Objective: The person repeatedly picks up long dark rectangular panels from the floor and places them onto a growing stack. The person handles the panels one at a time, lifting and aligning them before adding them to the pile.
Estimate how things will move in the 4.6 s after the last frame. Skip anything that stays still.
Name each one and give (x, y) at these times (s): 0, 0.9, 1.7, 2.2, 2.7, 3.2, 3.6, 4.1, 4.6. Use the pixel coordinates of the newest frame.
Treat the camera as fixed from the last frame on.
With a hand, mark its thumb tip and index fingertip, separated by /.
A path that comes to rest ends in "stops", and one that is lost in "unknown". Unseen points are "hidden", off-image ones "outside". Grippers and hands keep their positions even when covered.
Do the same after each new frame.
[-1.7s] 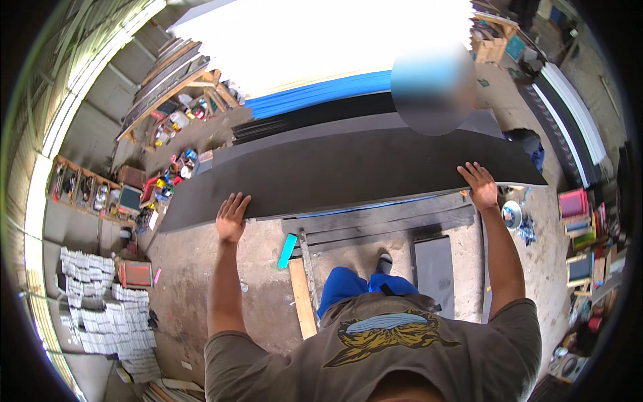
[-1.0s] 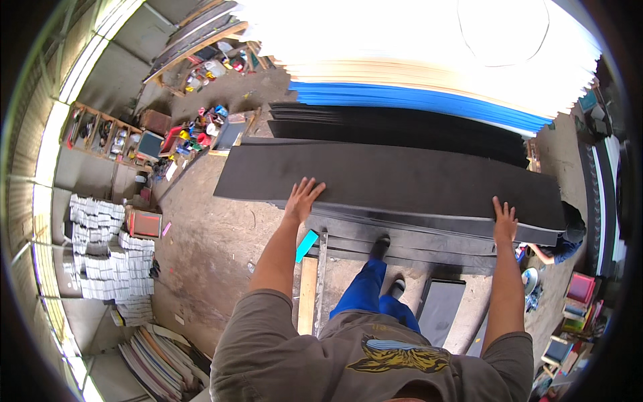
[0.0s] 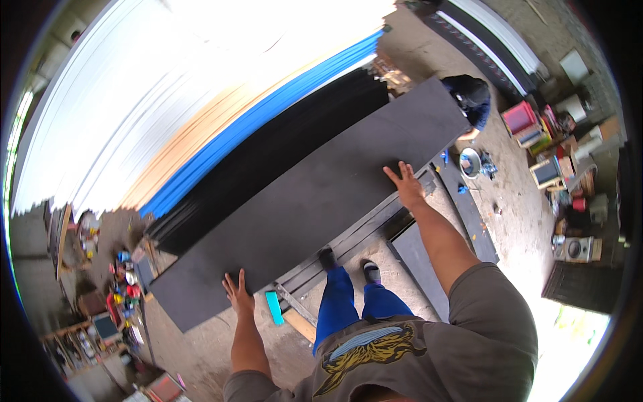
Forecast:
long dark foam panel: (316, 199) (304, 210) (340, 178) (360, 176) (356, 171) stops
long dark foam panel: (427, 276) (427, 276) (427, 276) (427, 276) (427, 276) (427, 276) (427, 276) (427, 276) (437, 302)
left hand: (246, 295)/(241, 270) (260, 288)/(246, 263) (278, 210)/(261, 180) (270, 204)/(258, 176) (359, 262)/(357, 237) (410, 326)/(411, 315) (423, 333)/(425, 324) (432, 332)/(441, 318) (420, 315)/(432, 303)
right hand: (408, 187)/(387, 166) (409, 191)/(395, 166) (371, 190)/(402, 188) (365, 195)/(390, 185) (378, 260)/(389, 244) (428, 333)/(438, 323) (434, 348)/(443, 342) (442, 347)/(451, 340) (435, 327)/(442, 317)

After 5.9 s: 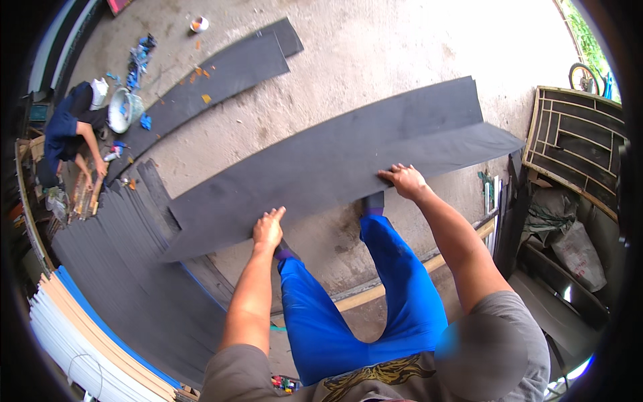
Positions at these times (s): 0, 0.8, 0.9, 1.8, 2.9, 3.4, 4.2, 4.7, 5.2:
long dark foam panel: (330, 186) (276, 280) (255, 299) (179, 400) (151, 360) (148, 347) (162, 352) (158, 351) (152, 360)
left hand: (274, 223)/(282, 209) (254, 347)/(248, 330) (249, 359)/(239, 344) outside (208, 385)/(195, 383) (225, 379)/(206, 373) (219, 372)/(199, 367) (213, 368)/(196, 366) (175, 354)/(178, 363)
right hand: (397, 179)/(379, 171) (408, 237)/(360, 234) (374, 260)/(322, 261) (118, 368)/(122, 381) (103, 308)/(107, 322) (125, 299)/(125, 305) (118, 279)/(118, 290) (114, 275)/(114, 286) (134, 318)/(125, 316)

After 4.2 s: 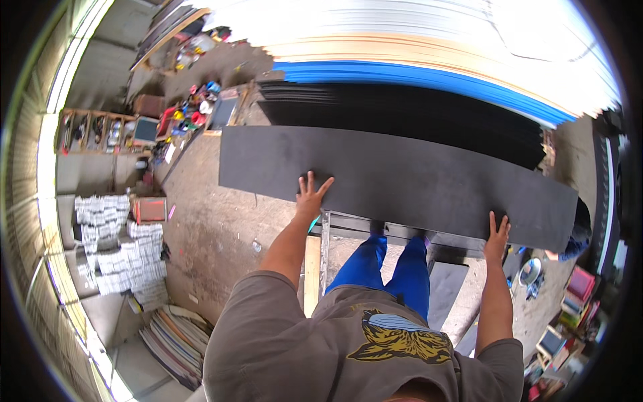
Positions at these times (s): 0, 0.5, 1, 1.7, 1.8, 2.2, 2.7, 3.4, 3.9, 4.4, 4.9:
long dark foam panel: (402, 183) (409, 182) (412, 184) (414, 187) (415, 188) (421, 190) (444, 192) (473, 159) stops
left hand: (313, 205)/(331, 178) (325, 208)/(337, 181) (380, 181)/(356, 154) (380, 181)/(349, 160) (380, 182)/(348, 162) (376, 182)/(345, 161) (374, 160)/(345, 145) (393, 224)/(385, 198) (391, 331)/(403, 324) (382, 353)/(390, 347) (390, 334)/(402, 330)
right hand: (495, 239)/(492, 212) (499, 245)/(497, 215) (463, 195)/(473, 175) (451, 168)/(460, 164) (452, 169)/(460, 165) (448, 169)/(456, 165) (442, 166)/(456, 151) (417, 270)/(432, 264) (389, 346)/(402, 347) (374, 368)/(385, 371) (381, 356)/(393, 359)

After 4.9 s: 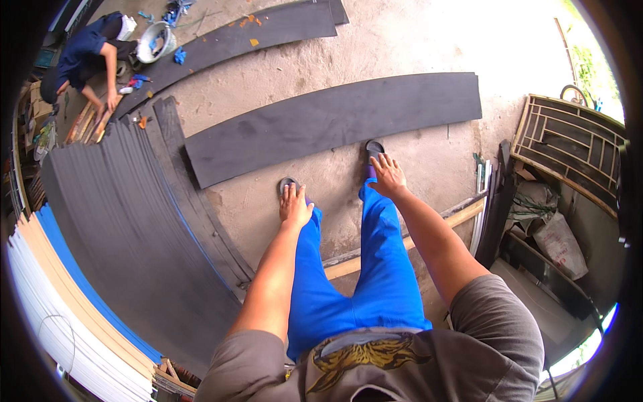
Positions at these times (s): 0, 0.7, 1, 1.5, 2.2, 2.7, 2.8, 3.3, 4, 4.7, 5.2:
long dark foam panel: (332, 116) (334, 119) (339, 116) (352, 119) (359, 146) (275, 221) (258, 241) (189, 334) (133, 388) (152, 325) (153, 317)
left hand: (312, 205)/(301, 184) (312, 161)/(302, 136) (311, 162)/(303, 135) (295, 149)/(299, 136) (293, 196)/(300, 178) (244, 293)/(242, 271) (241, 306)/(236, 285) (233, 364)/(216, 355) (210, 399)/(193, 400) (202, 349)/(186, 345) (206, 340)/(187, 339)
right hand: (370, 185)/(373, 155) (376, 135)/(358, 123) (376, 137)/(363, 124) (408, 127)/(395, 116) (431, 132)/(411, 125) (386, 135)/(350, 136) (367, 142)/(328, 146) (188, 257)/(169, 272) (85, 335)/(90, 348) (118, 253)/(116, 270) (123, 245)/(122, 259)

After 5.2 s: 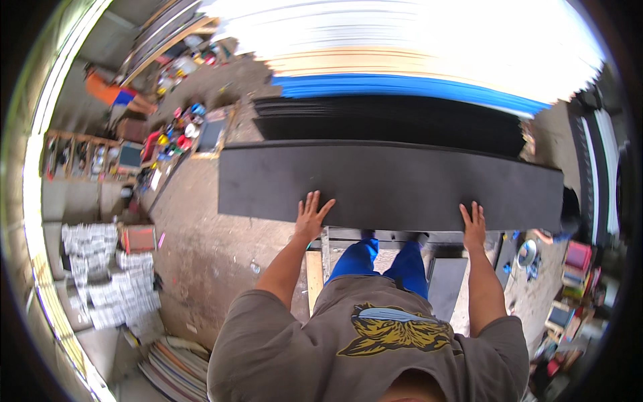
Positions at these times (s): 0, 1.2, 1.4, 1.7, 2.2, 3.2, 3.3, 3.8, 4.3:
long dark foam panel: (394, 188) (435, 188) (435, 186) (406, 183) (396, 183) (441, 188) (444, 189) (472, 194) (472, 194)
left hand: (325, 224)/(334, 199) (311, 219)/(321, 191) (316, 219)/(326, 190) (318, 213)/(333, 190) (323, 220)/(338, 192) (366, 221)/(365, 181) (364, 216)/(364, 178) (410, 293)/(420, 278) (407, 349)/(418, 341)
right hand: (472, 227)/(463, 206) (460, 225)/(447, 201) (464, 223)/(451, 201) (461, 226)/(457, 202) (462, 232)/(461, 204) (432, 213)/(451, 195) (426, 216)/(444, 199) (414, 306)/(432, 297) (408, 359)/(424, 358)

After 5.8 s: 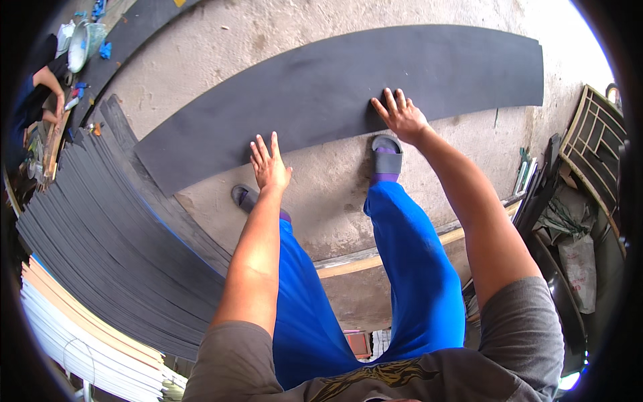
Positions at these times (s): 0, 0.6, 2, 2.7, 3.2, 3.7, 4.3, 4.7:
long dark foam panel: (337, 88) (346, 109) (173, 368) (150, 389) (137, 370) (131, 319) (128, 289) (135, 292)
left hand: (289, 168)/(272, 131) (254, 167)/(259, 139) outside outside (211, 400)/(197, 401) (196, 357)/(180, 357) (208, 339)/(190, 337) (200, 339)/(183, 339)
right hand: (392, 116)/(375, 97) (442, 124)/(424, 101) unknown

